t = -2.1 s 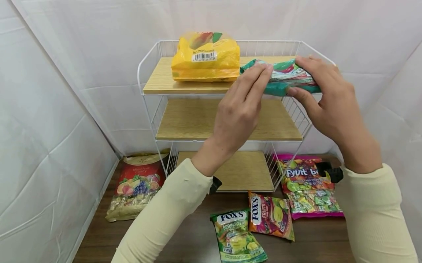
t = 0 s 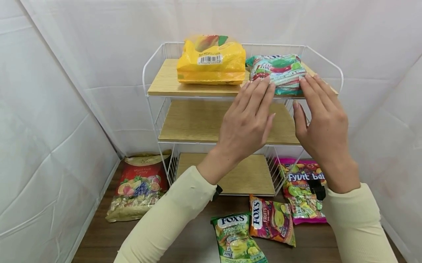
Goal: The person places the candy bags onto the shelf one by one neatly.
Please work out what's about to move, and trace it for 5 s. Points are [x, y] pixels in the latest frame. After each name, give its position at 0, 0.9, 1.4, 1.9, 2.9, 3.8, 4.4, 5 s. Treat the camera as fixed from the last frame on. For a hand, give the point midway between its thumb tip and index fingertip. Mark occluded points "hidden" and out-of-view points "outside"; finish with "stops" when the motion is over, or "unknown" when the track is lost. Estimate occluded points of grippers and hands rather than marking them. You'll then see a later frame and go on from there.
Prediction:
left hand: [272, 99] [267, 100] [266, 102] [266, 98] [265, 98] [262, 108] [257, 111] [244, 140]
right hand: [297, 93] [289, 98] [287, 98] [285, 97] [284, 97] [283, 103] [286, 109] [285, 135]

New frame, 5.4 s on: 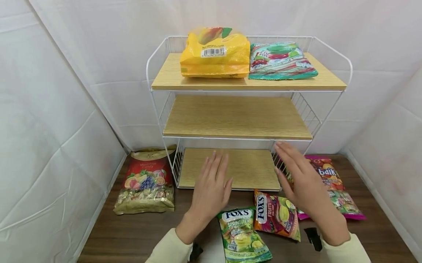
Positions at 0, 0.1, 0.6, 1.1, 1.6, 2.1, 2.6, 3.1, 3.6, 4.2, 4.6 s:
green Fox's candy bag: [243, 236] [243, 236] [243, 236] [243, 236] [243, 236] [238, 235] [236, 234] [235, 233] [233, 230] [230, 228] [230, 225]
left hand: [231, 165] [230, 170] [222, 198] [221, 217] [224, 232] [225, 241] [226, 238] [233, 240] [235, 243] [226, 240] [228, 235]
right hand: [275, 157] [272, 163] [264, 187] [259, 212] [256, 229] [252, 236] [246, 236] [243, 235] stops

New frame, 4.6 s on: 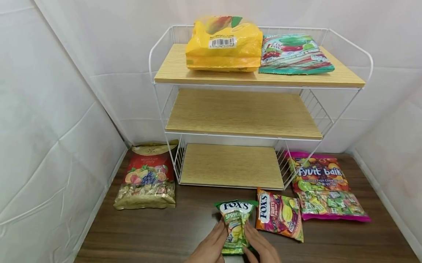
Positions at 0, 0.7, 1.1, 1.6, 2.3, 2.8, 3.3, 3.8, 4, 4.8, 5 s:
green Fox's candy bag: [235, 227] [234, 217] [233, 210] [233, 206] [231, 200] [231, 194] [230, 183] [227, 167] [225, 159] [222, 144] [221, 141]
left hand: [230, 235] [226, 225] [224, 220] [224, 214] [222, 209] [219, 203] [218, 195] [215, 180] [212, 173] [212, 157] [212, 155]
right hand: [242, 233] [241, 228] [241, 223] [240, 220] [242, 215] [243, 207] [242, 198] [240, 183] [237, 175] [236, 160] [237, 158]

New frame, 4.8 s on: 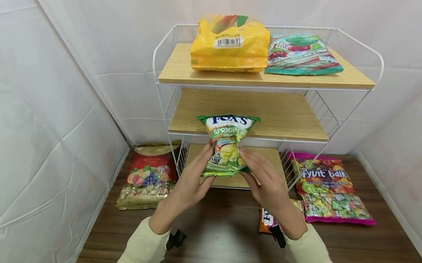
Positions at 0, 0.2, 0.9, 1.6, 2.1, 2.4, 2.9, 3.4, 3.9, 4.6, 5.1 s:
green Fox's candy bag: [227, 145] [226, 143] [223, 134] [224, 129] [224, 126] [222, 124] [222, 123] [222, 121] [222, 117] [222, 115] [222, 114]
left hand: [216, 158] [216, 157] [214, 147] [219, 148] [218, 146] [216, 144] [215, 143] [213, 140] [213, 136] [213, 133] [210, 129]
right hand: [241, 163] [242, 161] [241, 152] [238, 148] [237, 147] [235, 145] [231, 147] [229, 147] [229, 144] [227, 140] [226, 135]

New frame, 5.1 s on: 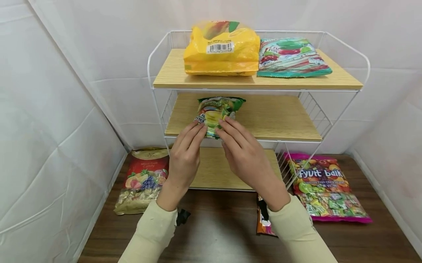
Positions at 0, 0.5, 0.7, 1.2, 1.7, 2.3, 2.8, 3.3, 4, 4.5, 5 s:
left hand: [205, 131] [205, 130] [207, 133] [210, 135] [210, 135] [211, 139] [207, 140] [209, 137] [210, 142] [214, 149] [218, 163]
right hand: [221, 137] [229, 133] [228, 134] [226, 138] [224, 138] [229, 145] [229, 144] [227, 141] [228, 145] [234, 148] [243, 168]

